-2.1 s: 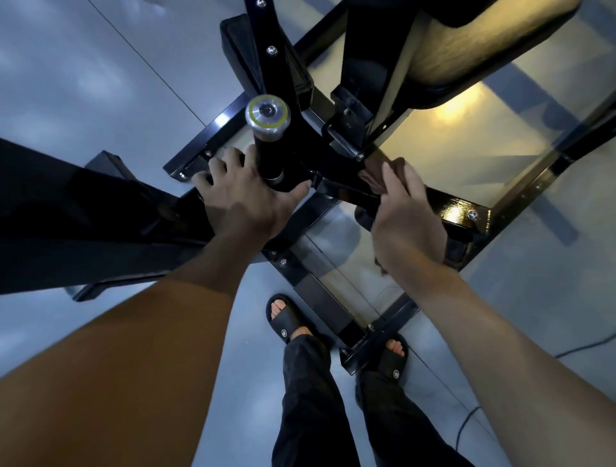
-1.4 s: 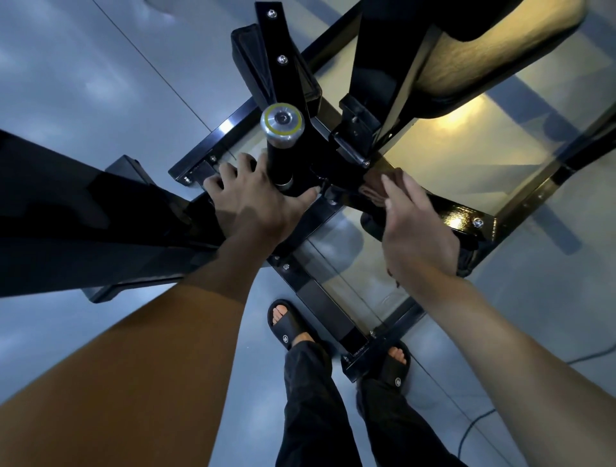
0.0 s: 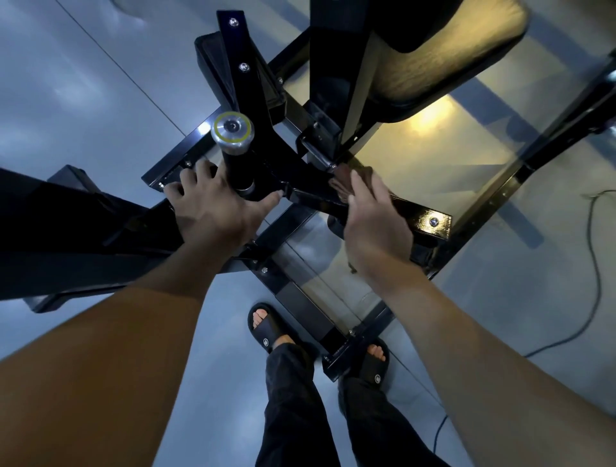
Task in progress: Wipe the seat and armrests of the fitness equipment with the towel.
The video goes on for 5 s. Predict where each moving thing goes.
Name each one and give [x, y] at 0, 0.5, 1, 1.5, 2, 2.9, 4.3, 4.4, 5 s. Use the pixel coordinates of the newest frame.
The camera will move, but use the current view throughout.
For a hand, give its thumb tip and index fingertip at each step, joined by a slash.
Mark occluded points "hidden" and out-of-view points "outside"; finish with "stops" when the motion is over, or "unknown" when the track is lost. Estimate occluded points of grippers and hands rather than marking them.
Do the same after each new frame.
brown towel: [346, 181] [372, 194] [374, 202] [401, 220] [420, 226] [358, 199] [318, 195] [314, 190] [375, 216]
right hand: [359, 196]/[362, 164] [383, 206]/[383, 184] [383, 223]/[383, 191] [415, 246]/[416, 207] [432, 239]/[428, 211] [375, 209]/[368, 181] [331, 172]/[341, 136] [307, 195]/[319, 157] [359, 229]/[384, 182]

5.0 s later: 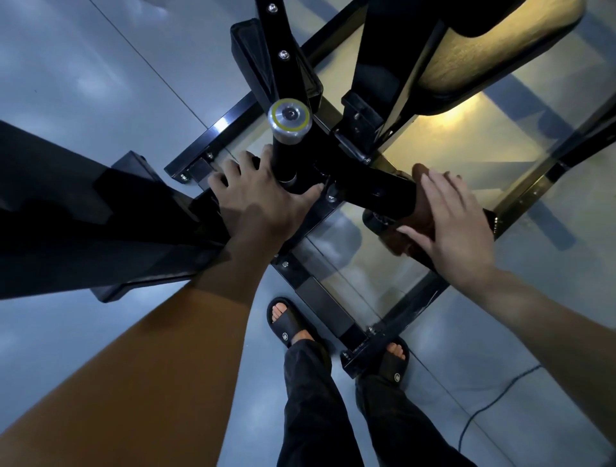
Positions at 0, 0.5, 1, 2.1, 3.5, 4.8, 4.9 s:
brown towel: [418, 212] [365, 186] [376, 190] [500, 310] hidden hidden hidden
left hand: [321, 181]/[270, 152] [323, 182]/[273, 153] [325, 182]/[275, 146] [447, 366]/[432, 325] unknown
right hand: [400, 225]/[429, 176] [357, 207]/[377, 155] [364, 207]/[389, 162] [542, 298]/[492, 303] unknown

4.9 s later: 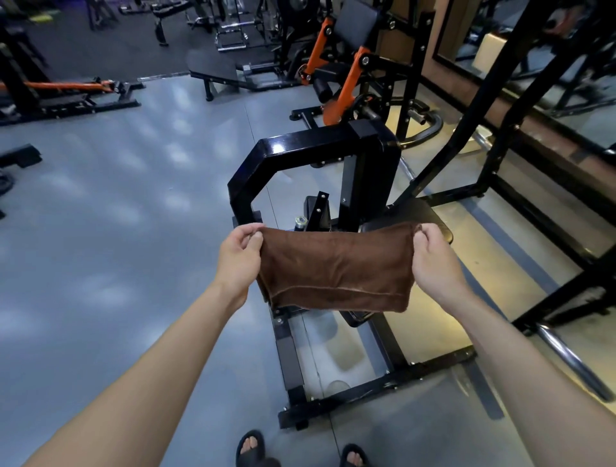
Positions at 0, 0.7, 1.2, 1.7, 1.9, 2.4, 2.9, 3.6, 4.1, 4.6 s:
brown towel: [337, 268] [340, 280] [358, 290] [407, 328] [407, 317] [361, 299] [364, 330] [329, 333] [295, 339] [301, 393]
left hand: [257, 234]/[267, 227] [262, 268]/[270, 260] [288, 304]/[280, 290] [386, 303]/[385, 306] [389, 294]/[398, 293] [342, 264]/[351, 266] [328, 291]/[340, 301] [307, 339]/[303, 326] [276, 310]/[280, 321] [282, 370]/[287, 363]
right hand: [423, 229]/[411, 234] [402, 240]/[412, 212] [387, 247]/[388, 223] [436, 269]/[419, 271] [441, 274]/[421, 280] [426, 291]/[375, 299] [394, 295]/[404, 289] [348, 333]/[343, 323] [314, 324]/[309, 340] [322, 388]/[320, 375]

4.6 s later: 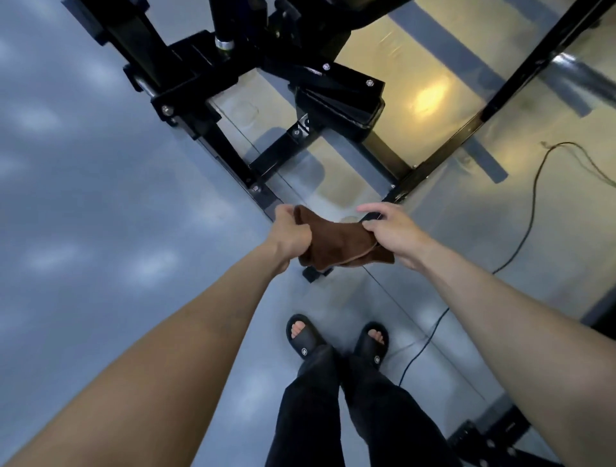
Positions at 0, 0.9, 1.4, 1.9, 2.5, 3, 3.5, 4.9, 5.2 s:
brown towel: [339, 242] [318, 239] [319, 224] [319, 232] [333, 243] [351, 246] [329, 263] [310, 271] [315, 263]
left hand: [303, 228]/[304, 217] [305, 233]/[308, 234] [308, 219]/[305, 216] [308, 229]/[304, 224] [323, 243]/[326, 228] [317, 279]/[311, 255] [318, 280]/[308, 267] [313, 285]/[311, 268] [313, 284]/[308, 264]
right hand: [363, 225]/[354, 211] [321, 235]/[328, 236] [321, 221]/[325, 222] [323, 226]/[318, 233] [328, 240]/[328, 232] [351, 250]/[359, 236] [329, 270]/[328, 252] [310, 278]/[306, 262] [313, 269]/[313, 254]

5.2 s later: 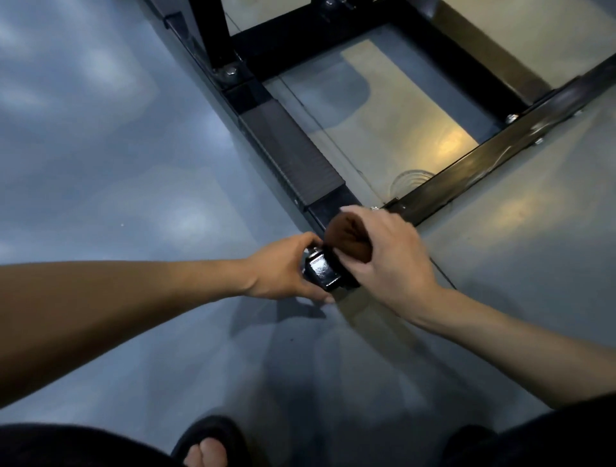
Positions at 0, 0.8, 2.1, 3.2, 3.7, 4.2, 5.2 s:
brown towel: [348, 236] [369, 216] [440, 191] [386, 227] [434, 214] [458, 179] [441, 182]
left hand: [331, 297]/[323, 247] [333, 298]/[325, 242] [366, 278]/[357, 191] [365, 279]/[353, 191] [364, 278]/[352, 193] [376, 269]/[373, 206] [420, 223]/[390, 213]
right hand: [339, 252]/[343, 214] [360, 233]/[368, 202] [429, 199]/[452, 175] [381, 241]/[389, 210] [422, 223]/[441, 193] [447, 187]/[469, 160] [435, 194]/[440, 169]

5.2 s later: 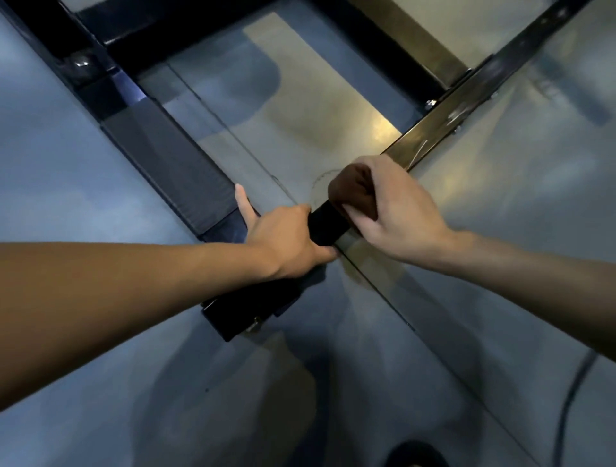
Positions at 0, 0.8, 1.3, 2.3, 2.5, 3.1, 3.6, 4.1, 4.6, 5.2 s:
brown towel: [353, 191] [371, 165] [383, 171] [438, 124] [408, 153] [433, 123] [400, 134] [393, 155] [410, 148] [422, 124]
right hand: [348, 206]/[352, 176] [363, 182]/[374, 147] [382, 183]/[391, 150] [432, 132]/[461, 99] [406, 165]/[419, 125] [426, 131]/[452, 101] [392, 154]/[410, 114] [392, 171]/[400, 134] [409, 155]/[423, 125] [413, 136]/[439, 103]

